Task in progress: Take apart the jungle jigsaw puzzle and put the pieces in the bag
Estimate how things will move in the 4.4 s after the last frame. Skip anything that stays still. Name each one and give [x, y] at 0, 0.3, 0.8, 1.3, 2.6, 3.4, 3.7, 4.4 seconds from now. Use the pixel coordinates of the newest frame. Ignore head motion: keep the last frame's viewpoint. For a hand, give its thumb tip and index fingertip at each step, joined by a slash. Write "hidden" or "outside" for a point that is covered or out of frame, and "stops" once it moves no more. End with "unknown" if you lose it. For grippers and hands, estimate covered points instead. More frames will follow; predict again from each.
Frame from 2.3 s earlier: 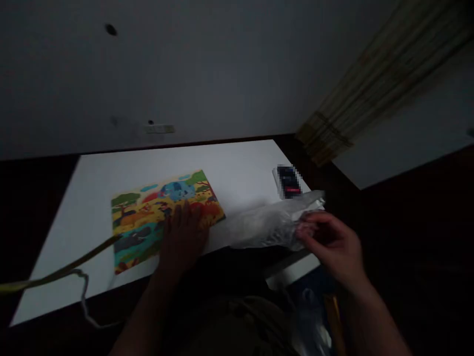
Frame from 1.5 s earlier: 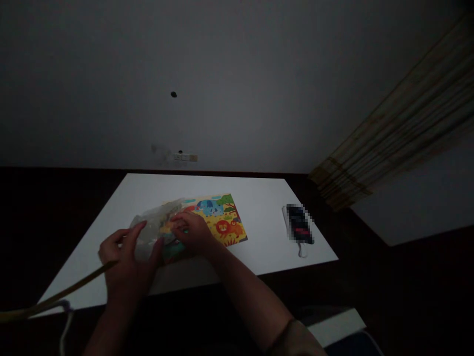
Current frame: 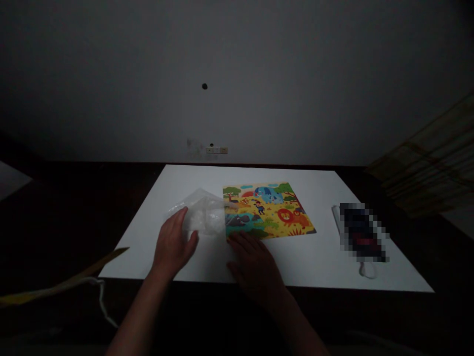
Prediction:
clear plastic bag: [200, 212] [199, 208] [201, 208] [201, 209] [203, 209] [204, 214] [205, 206] [197, 196]
left hand: [194, 229]/[187, 208] [190, 225]/[180, 206] [197, 230]/[184, 205] [193, 230]/[183, 206] [193, 230]/[182, 206] [196, 221]/[186, 202] [190, 197]/[190, 197] [176, 191]/[176, 190]
right hand: [232, 263]/[223, 242] [235, 249]/[231, 238] [231, 243]/[225, 227] [230, 239]/[230, 234] [250, 218]/[243, 218] [232, 211]/[225, 215] [238, 222]/[234, 212] [234, 202]/[231, 204]

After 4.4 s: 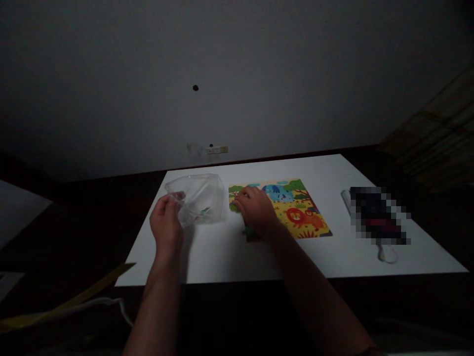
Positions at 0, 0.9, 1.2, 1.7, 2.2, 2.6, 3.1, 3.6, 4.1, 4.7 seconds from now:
clear plastic bag: [199, 199] [188, 199] [203, 208] [202, 209] [204, 209] stops
green puzzle pieces: hidden [252, 229] [250, 228] [252, 218] [236, 225] hidden hidden hidden hidden hidden
left hand: [176, 197]/[177, 196] [165, 196]/[166, 196] [182, 208]/[173, 200] [218, 233]/[223, 227] [211, 232]/[209, 218] [212, 235]/[210, 220] [215, 235]/[207, 215] [211, 236]/[199, 215] [212, 236]/[204, 217] [213, 236]/[208, 219]
right hand: [236, 201]/[234, 203] [255, 237]/[246, 222] [252, 238]/[247, 224] [257, 230]/[244, 224] [244, 233]/[237, 229] [235, 239]/[228, 236] [248, 233]/[242, 220] [255, 233]/[248, 221] [274, 226]/[259, 212] [246, 236]/[241, 237]

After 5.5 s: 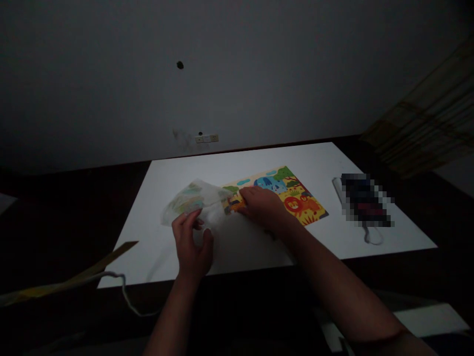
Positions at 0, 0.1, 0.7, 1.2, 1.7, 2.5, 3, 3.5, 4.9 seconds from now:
yellow-green puzzle pieces: [238, 202] [236, 201] [243, 197] [232, 234] [234, 240] hidden hidden hidden hidden
left hand: [205, 229]/[200, 211] [205, 228]/[200, 211] [205, 229]/[201, 211] [205, 229]/[201, 211] [205, 229]/[201, 211] [205, 229]/[199, 211] [199, 231]/[184, 213] [203, 230]/[188, 208] [205, 229]/[195, 208]
right hand: [240, 207]/[241, 198] [240, 206]/[241, 198] [250, 193]/[251, 198] [238, 222]/[230, 220] [245, 239]/[232, 235] [240, 208]/[238, 212] [231, 210]/[235, 204] [245, 228]/[244, 213] [222, 230]/[212, 223]

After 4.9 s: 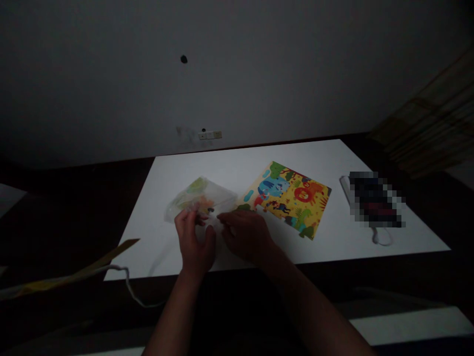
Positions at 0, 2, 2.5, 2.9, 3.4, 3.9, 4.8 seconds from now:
right hand: [225, 227]/[216, 219] [226, 227]/[209, 215] [250, 214]/[245, 208] [251, 205]/[252, 189] [264, 200]/[252, 195] [272, 192]/[264, 186] [291, 199]/[279, 185]

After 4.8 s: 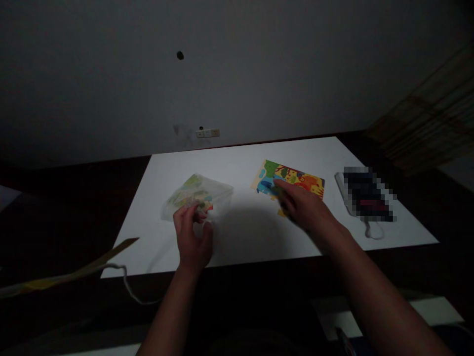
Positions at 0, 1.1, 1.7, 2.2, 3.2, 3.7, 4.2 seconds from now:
jungle jigsaw puzzle: [290, 193] [289, 188] [291, 190] [294, 193] [292, 195] [275, 206] [267, 210]
right hand: [287, 196]/[275, 182] [288, 215]/[281, 198] [294, 208]/[278, 196] [228, 211]/[223, 211] [294, 235]/[292, 213] [249, 263]/[231, 242] [249, 258]/[236, 254]

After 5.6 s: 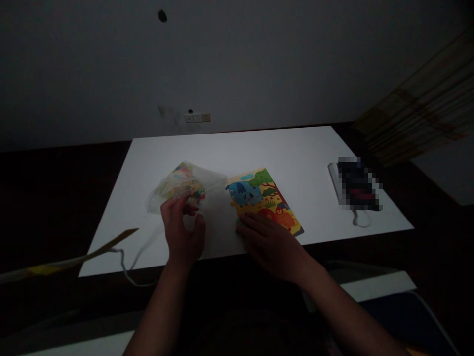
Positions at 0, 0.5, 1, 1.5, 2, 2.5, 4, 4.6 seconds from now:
jungle jigsaw puzzle: [263, 204] [262, 207] [260, 207] [251, 201] [249, 203] [249, 203] [251, 213] [251, 215]
orange lion puzzle pieces: hidden [282, 228] [282, 232] [280, 226] [274, 234] [281, 213] hidden hidden
right hand: [251, 244]/[233, 231] [264, 247]/[245, 243] [279, 253]/[265, 241] [284, 225]/[270, 211] [278, 248]/[264, 234] [284, 218]/[270, 207] [269, 241]/[251, 227] [273, 241]/[259, 231]

